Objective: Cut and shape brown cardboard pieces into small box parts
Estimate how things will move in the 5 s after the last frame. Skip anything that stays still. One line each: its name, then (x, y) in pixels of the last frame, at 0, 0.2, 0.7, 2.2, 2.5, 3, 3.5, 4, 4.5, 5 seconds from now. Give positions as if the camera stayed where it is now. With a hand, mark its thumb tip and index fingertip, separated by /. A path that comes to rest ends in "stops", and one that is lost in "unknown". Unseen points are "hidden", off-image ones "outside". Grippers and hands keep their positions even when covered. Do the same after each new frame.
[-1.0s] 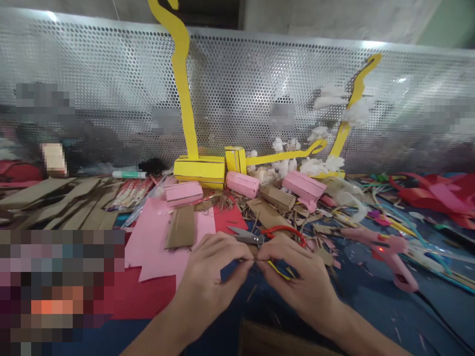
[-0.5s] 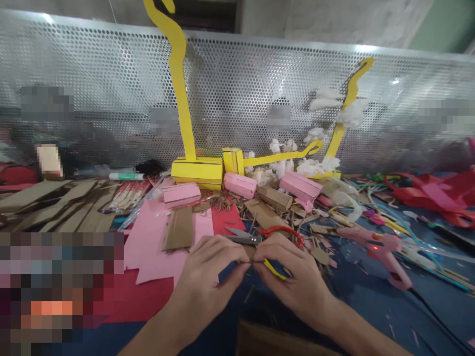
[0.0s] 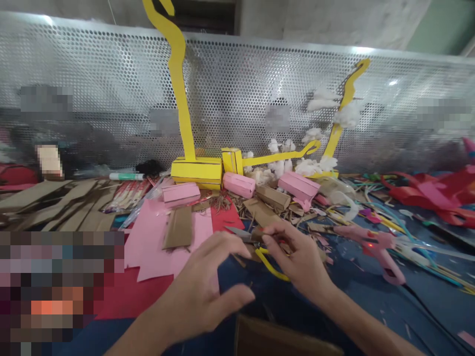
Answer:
small brown cardboard square: (258, 235) (266, 229) (274, 226) (252, 275) (256, 263) (257, 266) (260, 265) (259, 263) (260, 264) (281, 242)
folded brown cardboard tube: (278, 339) (312, 348) (234, 247) (236, 274) (243, 268) (241, 266) (245, 257) (240, 258) (240, 259) (250, 266)
left hand: (258, 296)/(252, 264) (284, 345)/(293, 333) (218, 235)/(240, 232) (256, 300)/(252, 243) (252, 282)/(254, 245) (247, 278)/(254, 243) (243, 280)/(256, 262) (239, 278)/(256, 273) (237, 278)/(255, 275) (239, 278)/(250, 254)
right hand: (267, 238)/(266, 239) (272, 226)/(273, 223) (280, 222)/(277, 214) (262, 269)/(275, 274) (260, 262)/(260, 246) (265, 263)/(277, 276) (266, 262)/(283, 282) (266, 261)/(284, 281) (267, 259)/(274, 274) (289, 239)/(287, 253)

